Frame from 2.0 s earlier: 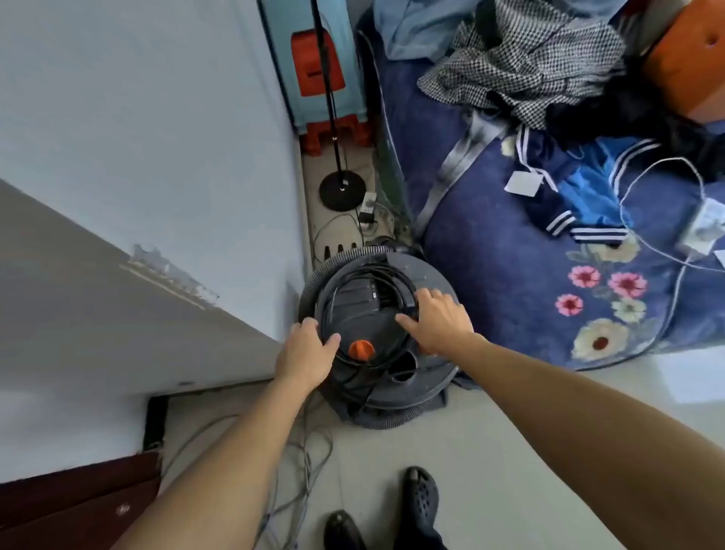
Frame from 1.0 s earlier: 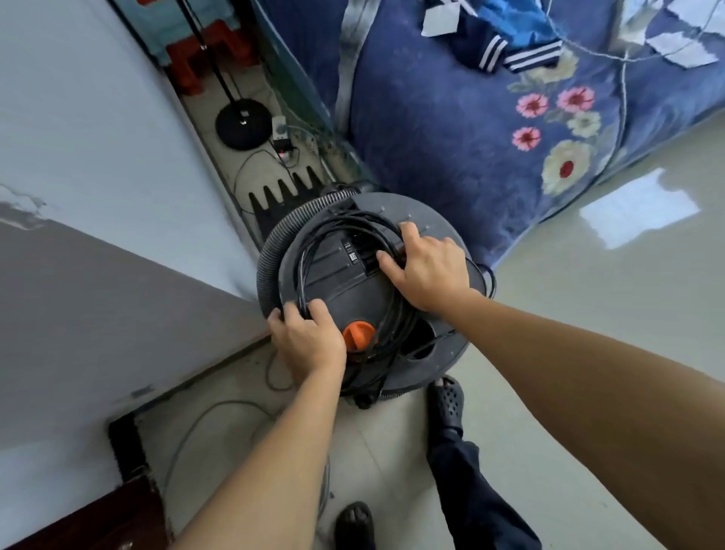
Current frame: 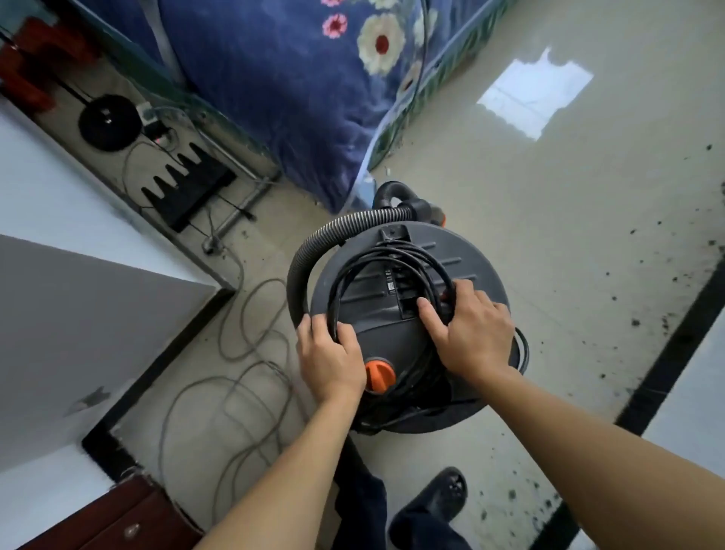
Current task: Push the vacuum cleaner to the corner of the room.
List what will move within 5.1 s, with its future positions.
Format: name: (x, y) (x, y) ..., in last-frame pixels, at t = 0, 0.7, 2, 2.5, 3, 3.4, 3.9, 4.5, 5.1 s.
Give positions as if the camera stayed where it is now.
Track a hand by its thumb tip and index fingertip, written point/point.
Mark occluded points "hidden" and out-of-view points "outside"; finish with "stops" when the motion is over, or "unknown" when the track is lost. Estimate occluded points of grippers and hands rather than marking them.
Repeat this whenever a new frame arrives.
gray canister vacuum cleaner: (408, 327) (475, 219) (635, 38) (672, 11) outside outside outside stops
black power cord with plug: (387, 318) (493, 169) outside outside outside outside outside outside outside
gray ribbed vacuum hose with nozzle: (323, 236) (428, 123) (594, 9) (640, 13) (677, 56) (647, 89) stops
left hand: (338, 323)/(334, 329) (443, 152)/(435, 159) outside outside outside outside outside outside outside
right hand: (423, 299)/(454, 296) (540, 147)/(560, 169) outside outside outside outside outside outside outside

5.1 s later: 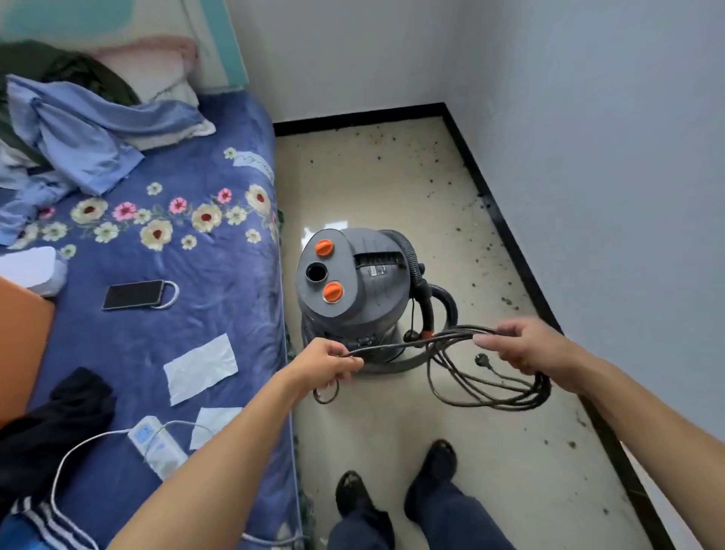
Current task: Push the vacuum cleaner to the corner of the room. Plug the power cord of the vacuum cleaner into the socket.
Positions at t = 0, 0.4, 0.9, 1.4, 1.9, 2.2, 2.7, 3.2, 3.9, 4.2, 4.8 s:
black power cord with plug: (481, 365) (579, 357) (669, 361) (617, 302) (621, 254) (656, 174) (591, 109) (523, 34) (436, 16) outside outside
left hand: (363, 362)/(353, 372) (453, 348)/(415, 361) (479, 370)/(451, 326) (532, 261)/(535, 288) (439, 212)/(444, 229) (459, 243)/(466, 260) (486, 202)/(477, 208) (475, 58)/(476, 77) (396, 76)/(380, 76) (415, 23)/(402, 21) outside
right hand: (473, 337)/(485, 356) (608, 316)/(599, 331) (677, 280)/(658, 314) (639, 268)/(648, 277) (631, 222)/(664, 229) (650, 165)/(670, 178) (599, 39)/(601, 61) outside outside outside outside

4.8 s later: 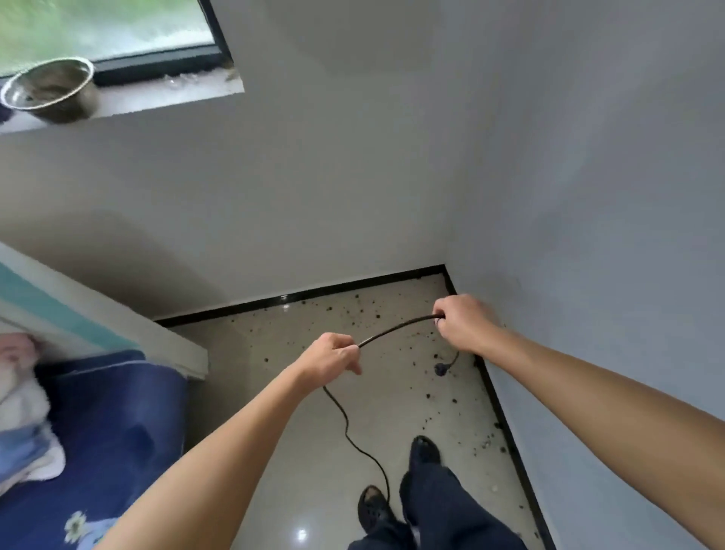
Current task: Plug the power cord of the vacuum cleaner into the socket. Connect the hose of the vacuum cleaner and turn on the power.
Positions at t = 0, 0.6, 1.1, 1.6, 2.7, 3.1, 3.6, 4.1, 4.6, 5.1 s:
black power cord with plug: (385, 332) (390, 350) (408, 387) (386, 417) (398, 395) (387, 393) (380, 416) (387, 496) (301, 416) (301, 416)
left hand: (351, 357)/(355, 368) (383, 299)/(360, 313) (407, 331)/(402, 340) (385, 363)/(377, 364) (406, 355)/(409, 356) (376, 358)/(372, 361) (349, 392)/(345, 391) (350, 494)/(346, 490) outside outside
right hand: (441, 318)/(435, 321) (502, 307)/(495, 304) (483, 335)/(477, 331) (495, 352)/(491, 347) (497, 337)/(497, 342) (500, 336)/(493, 335) (452, 358)/(452, 362) (401, 425)/(410, 425) (390, 502)/(391, 505) outside

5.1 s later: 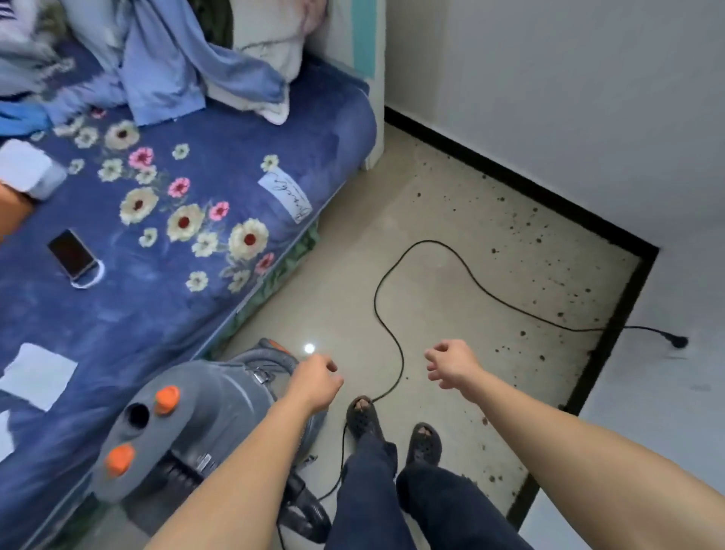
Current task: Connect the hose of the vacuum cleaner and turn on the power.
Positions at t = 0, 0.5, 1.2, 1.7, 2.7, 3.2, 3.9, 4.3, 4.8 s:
gray ribbed vacuum hose with nozzle: (300, 505) (300, 505) (312, 453) (283, 417) (174, 515) outside outside outside outside
left hand: (337, 377)/(336, 373) (154, 530)/(157, 527) (164, 548)/(169, 548) outside outside outside outside outside outside
right hand: (432, 357)/(430, 363) (275, 435)/(276, 447) (257, 463)/(265, 471) (195, 412)/(213, 423) outside/(76, 546) outside outside outside outside

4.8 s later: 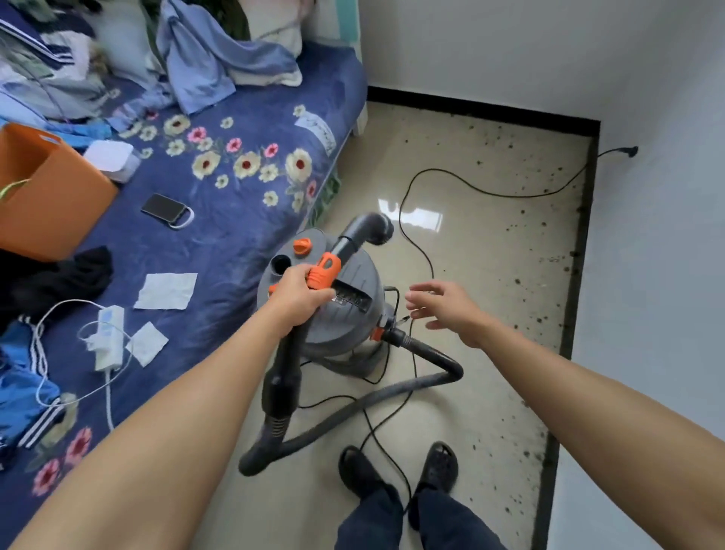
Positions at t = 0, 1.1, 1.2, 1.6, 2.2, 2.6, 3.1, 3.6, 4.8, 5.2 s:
gray ribbed vacuum hose with nozzle: (283, 445) (182, 390) (182, 387) (200, 386) (198, 392) (202, 387) (202, 381) (203, 388) (277, 519) outside
left hand: (336, 295)/(326, 286) (242, 329)/(233, 332) (246, 326)/(237, 330) (256, 318)/(248, 323) (268, 302)/(255, 312) (273, 304)/(258, 315) (273, 305)/(259, 315) (272, 305)/(259, 316) (170, 382)/(153, 382) (251, 411)/(239, 408)
right hand: (406, 296)/(408, 291) (269, 290)/(284, 282) (268, 288)/(283, 286) (270, 283)/(281, 289) (293, 236)/(309, 230) (292, 240)/(305, 244) (294, 238)/(306, 237) (297, 243)/(311, 247) (329, 483)/(316, 484) (575, 532)/(535, 527)

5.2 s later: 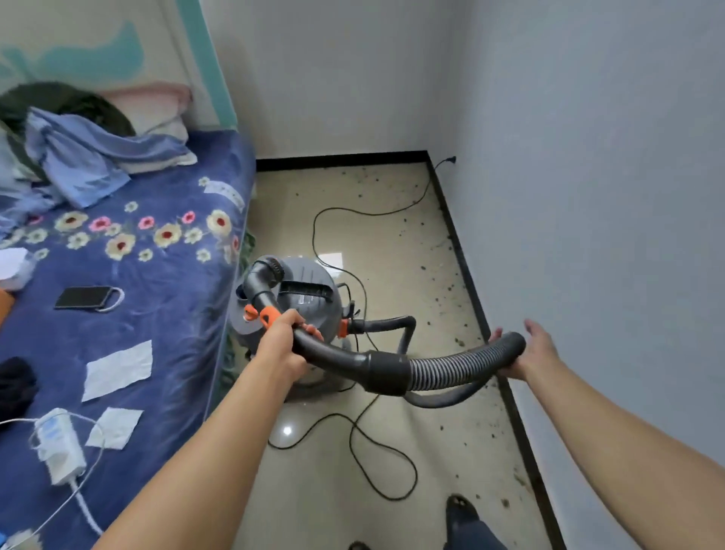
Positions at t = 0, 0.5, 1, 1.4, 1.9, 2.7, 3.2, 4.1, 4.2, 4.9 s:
gray ribbed vacuum hose with nozzle: (453, 370) (513, 245) (472, 236) (452, 256) (429, 226) (402, 202) (395, 228) (370, 169) (365, 157) (345, 118)
left hand: (310, 321)/(303, 318) (391, 224)/(374, 236) (401, 204)/(393, 207) (387, 226)/(385, 221) (358, 224)/(356, 221) (392, 285)/(379, 292) (385, 262)/(379, 261) (365, 241)/(363, 234) (367, 224)/(362, 221) (352, 148)/(346, 144)
right hand: (517, 318)/(500, 335) (538, 204)/(536, 211) (484, 237)/(487, 244) (503, 230)/(489, 251) (443, 188)/(440, 200) (403, 198)/(403, 203) (389, 246)/(392, 250) (370, 124)/(370, 137) (361, 129)/(361, 136) (340, 107)/(341, 111)

